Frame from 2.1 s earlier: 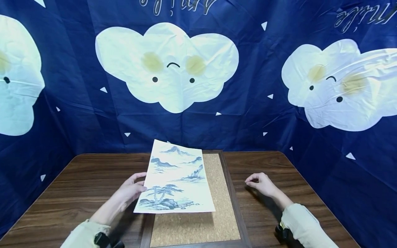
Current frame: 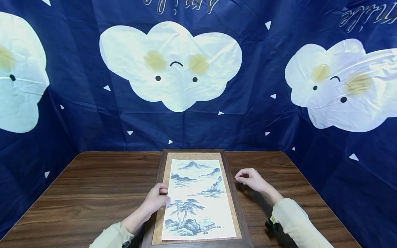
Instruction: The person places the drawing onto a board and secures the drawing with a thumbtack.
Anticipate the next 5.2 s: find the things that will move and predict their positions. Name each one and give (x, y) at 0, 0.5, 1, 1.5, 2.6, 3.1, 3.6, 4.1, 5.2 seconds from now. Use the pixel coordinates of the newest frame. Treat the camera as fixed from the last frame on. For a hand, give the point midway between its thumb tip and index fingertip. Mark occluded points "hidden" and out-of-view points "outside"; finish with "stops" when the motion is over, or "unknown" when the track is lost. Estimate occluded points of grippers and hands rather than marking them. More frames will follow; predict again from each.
small thumbtack: (236, 180) (223, 174) (210, 170) (204, 165) (200, 163) stops
left hand: (162, 194) (152, 185) (151, 190) stops
right hand: (231, 180) (219, 175) (205, 170) (199, 165) (195, 162) stops

